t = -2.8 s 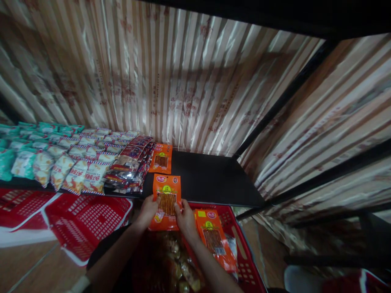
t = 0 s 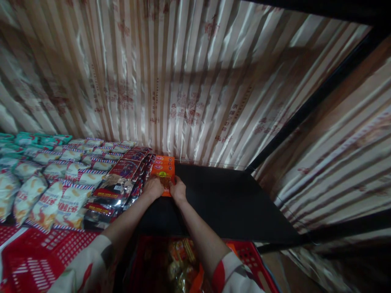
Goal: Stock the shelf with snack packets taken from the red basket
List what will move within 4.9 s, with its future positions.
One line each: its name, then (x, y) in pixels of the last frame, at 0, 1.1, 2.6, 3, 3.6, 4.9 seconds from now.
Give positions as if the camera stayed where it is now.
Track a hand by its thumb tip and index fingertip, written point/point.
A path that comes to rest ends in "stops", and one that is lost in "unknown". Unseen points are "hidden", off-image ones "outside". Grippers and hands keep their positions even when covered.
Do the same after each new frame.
orange snack stick packet: (231, 251) (231, 251) hidden hidden hidden outside
left hand: (160, 184)/(160, 183) (167, 179)/(164, 173) (165, 179)/(162, 173) (165, 179)/(161, 173) (167, 182)/(166, 175) outside
right hand: (172, 182)/(173, 176) (170, 183)/(174, 179) (167, 176)/(166, 171) (167, 176)/(163, 172) (170, 182)/(168, 175) outside/(245, 290)

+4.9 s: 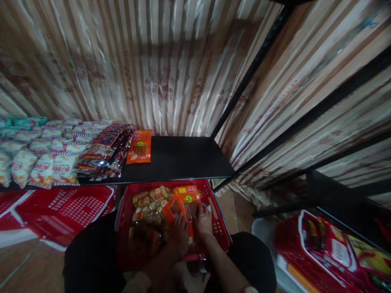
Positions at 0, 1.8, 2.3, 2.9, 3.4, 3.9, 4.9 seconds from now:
orange snack stick packet: (191, 210) (167, 216) (164, 215) (149, 198) (145, 175) (141, 163) (139, 153)
left hand: (187, 231)/(189, 224) (166, 207)/(165, 205) unknown
right hand: (198, 216)/(200, 205) (168, 224)/(164, 223) (171, 213)/(175, 210) (157, 200)/(157, 198) (152, 174)/(153, 175) (150, 161)/(148, 161) (148, 150)/(147, 150)

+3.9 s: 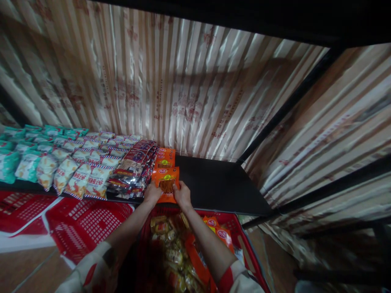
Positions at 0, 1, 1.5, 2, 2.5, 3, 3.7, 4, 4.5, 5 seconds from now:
orange snack stick packet: (166, 185) (165, 173) (164, 168) (164, 167) (165, 171) stops
left hand: (159, 188)/(155, 180) (162, 179)/(161, 178) unknown
right hand: (176, 184)/(174, 184) (174, 171)/(172, 171) (171, 164)/(170, 164) (170, 165)/(170, 165) (172, 169)/(172, 170) (172, 171)/(173, 170) (172, 174)/(175, 170) (172, 173)/(175, 170) (172, 174)/(175, 171) (173, 177)/(175, 173)

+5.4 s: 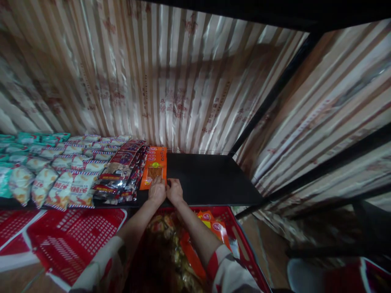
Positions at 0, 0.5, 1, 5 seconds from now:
orange snack stick packet: (221, 238) (221, 238) (210, 246) (169, 222)
left hand: (164, 186)/(165, 181) (180, 212)/(182, 206) unknown
right hand: (168, 186)/(168, 180) (184, 208)/(178, 203) (215, 245)/(211, 240) (178, 225)/(181, 215)

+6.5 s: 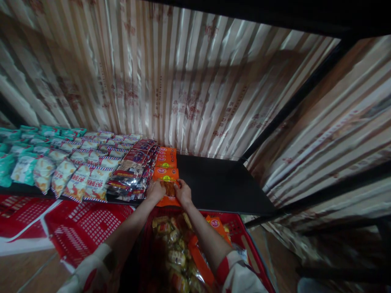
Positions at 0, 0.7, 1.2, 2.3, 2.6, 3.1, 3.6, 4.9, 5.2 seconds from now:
orange snack stick packet: (167, 187) (166, 179) (169, 176) (165, 168) (167, 171) (166, 177) stops
right hand: (175, 184)/(176, 180) (174, 177)/(175, 173) (175, 170)/(176, 167) (170, 159)/(170, 160) (172, 166)/(173, 164) (174, 175)/(175, 172) (174, 176)/(175, 173) (205, 220)/(197, 212) (227, 250)/(223, 240)

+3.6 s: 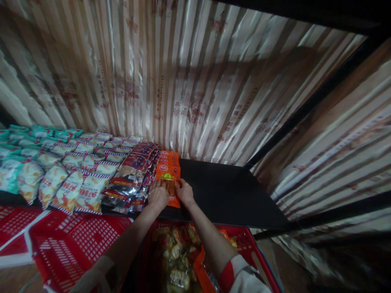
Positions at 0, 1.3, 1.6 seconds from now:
left hand: (165, 191)/(164, 183) (207, 247)/(210, 236) (223, 290)/(220, 268)
right hand: (176, 184)/(177, 180) (212, 237)/(203, 226) (237, 271)/(231, 259)

